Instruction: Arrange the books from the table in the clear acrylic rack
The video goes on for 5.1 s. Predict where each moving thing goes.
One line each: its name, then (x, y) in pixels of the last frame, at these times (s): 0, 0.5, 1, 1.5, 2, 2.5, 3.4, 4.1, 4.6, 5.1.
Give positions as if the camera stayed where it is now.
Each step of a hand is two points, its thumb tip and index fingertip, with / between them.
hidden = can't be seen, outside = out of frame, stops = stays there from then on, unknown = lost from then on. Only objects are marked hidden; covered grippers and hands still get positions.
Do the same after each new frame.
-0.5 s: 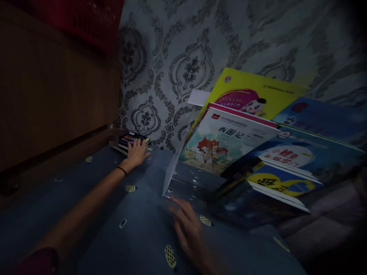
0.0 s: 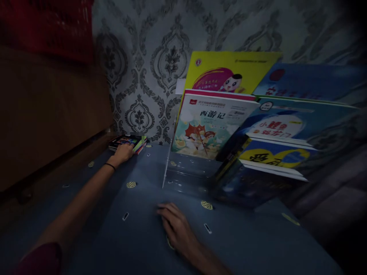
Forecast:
dark blue book with black back cover: (126, 142) (124, 143) (123, 142) (126, 143) (125, 144) (119, 182) (138, 216) (137, 214) (136, 218) (134, 214)
lime green book: (139, 144) (139, 144) (139, 144) (139, 144) (139, 144) (139, 144) (136, 139) (130, 143) (131, 142) (131, 146)
left hand: (134, 151)/(133, 149) (127, 150)/(135, 147) (129, 151)/(135, 145) (134, 152)/(138, 146) (126, 152)/(131, 149) (128, 196)/(132, 195) (121, 143)/(127, 139) (120, 142)/(117, 140) (115, 141)/(114, 142) (123, 193)/(123, 187)
right hand: (163, 217)/(152, 214) (162, 216)/(152, 215) (162, 216)/(154, 216) (162, 215)/(155, 217) (162, 216)/(154, 216) (162, 215)/(153, 216) (164, 213)/(153, 212) (165, 214)/(154, 211) (163, 212)/(154, 210) (157, 227)/(149, 222)

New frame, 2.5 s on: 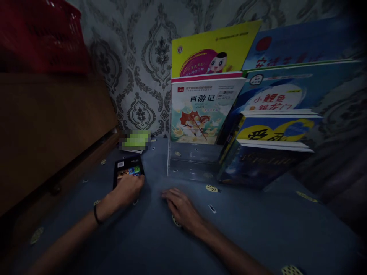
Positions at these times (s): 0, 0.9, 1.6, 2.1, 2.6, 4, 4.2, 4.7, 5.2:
dark blue book with black back cover: (128, 174) (147, 198) (145, 194) (143, 196) (143, 201) (148, 229) stops
left hand: (136, 185)/(141, 184) (127, 140)/(132, 136) (126, 141)/(124, 139) (122, 140)/(121, 141) (132, 183)/(132, 179) (156, 222)/(170, 219) (154, 258)/(176, 258) outside/(173, 272) (137, 213)/(136, 193)
right hand: (167, 199)/(160, 200) (169, 197)/(159, 196) (170, 197)/(160, 195) (168, 196)/(159, 194) (163, 209)/(156, 205) (167, 199)/(160, 189) (165, 199)/(161, 189) (165, 221)/(158, 211) outside/(160, 243)

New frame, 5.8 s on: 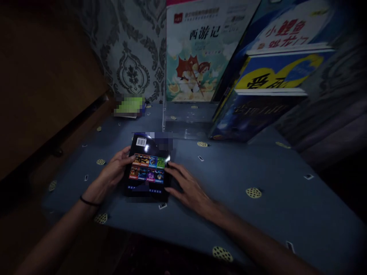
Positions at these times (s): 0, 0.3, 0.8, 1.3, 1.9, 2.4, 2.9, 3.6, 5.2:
dark blue book with black back cover: (149, 167) (154, 145) (144, 175) (146, 176) (145, 175) (145, 175) (146, 173) (145, 178) (142, 177)
left hand: (140, 156)/(140, 148) (136, 143)/(138, 130) (121, 177)/(138, 170) (131, 166)/(139, 161) (131, 165)/(138, 157) (132, 164)/(139, 155) (150, 174)/(166, 172) (125, 195)/(136, 183) (159, 188)/(158, 183)
right hand: (166, 187)/(163, 169) (170, 161)/(166, 163) (170, 171)/(160, 168) (138, 164)/(127, 151) (165, 161)/(160, 149) (164, 161)/(159, 150) (165, 159)/(160, 149) (157, 169)/(154, 162) (190, 255)/(174, 264)

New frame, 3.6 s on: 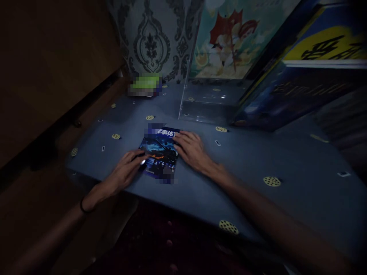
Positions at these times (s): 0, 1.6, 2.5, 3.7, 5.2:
dark blue book with black back cover: (159, 154) (157, 153) (163, 152) (167, 150) (174, 161)
left hand: (140, 166)/(151, 157) (173, 165)/(171, 160) (149, 143)/(146, 139) (155, 133)/(156, 135) (167, 140)/(167, 135)
right hand: (172, 147)/(168, 141) (212, 216)/(191, 222) (178, 152)/(180, 152) (185, 150)/(187, 158) (190, 156)/(180, 153)

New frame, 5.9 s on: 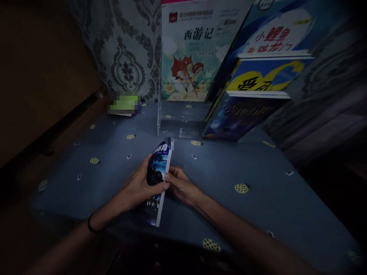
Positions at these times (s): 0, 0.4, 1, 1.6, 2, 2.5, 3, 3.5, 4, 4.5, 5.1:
dark blue book with black back cover: (157, 182) (158, 183) (130, 184) (144, 167) (144, 167) (141, 164) (143, 168) stops
left hand: (166, 181)/(154, 152) (165, 181)/(157, 156) (126, 171)/(137, 162) (146, 166)/(151, 156) (154, 184)/(157, 170) (144, 179)/(150, 173) (150, 187)/(151, 176) (136, 169)/(136, 159) (133, 170)/(132, 160) (135, 173)/(135, 165) (144, 189)/(145, 177)
right hand: (164, 174)/(155, 170) (166, 171)/(159, 167) (148, 163)/(148, 151) (160, 158)/(166, 144) (162, 158)/(168, 147) (156, 171)/(155, 166) (156, 182)/(154, 178) (143, 176)/(139, 167) (147, 169)/(151, 152) (147, 169)/(150, 151) (153, 164)/(151, 154)

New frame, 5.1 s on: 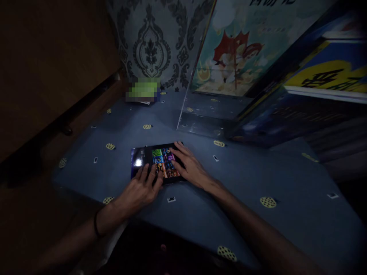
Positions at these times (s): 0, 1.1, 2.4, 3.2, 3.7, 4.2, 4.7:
dark blue book with black back cover: (158, 163) (165, 146) (169, 152) (160, 173) (159, 173) (159, 174) (160, 160)
left hand: (159, 184)/(161, 172) (139, 135)/(134, 153) (159, 151)/(162, 143) (151, 177)/(158, 167) (151, 176)/(157, 166) (151, 178)/(157, 164) (152, 161)/(157, 150)
right hand: (170, 160)/(168, 149) (173, 156)/(174, 154) (191, 152)/(177, 144) (162, 159)/(157, 146) (180, 168)/(175, 153) (175, 216)/(165, 186) (183, 177)/(173, 169)

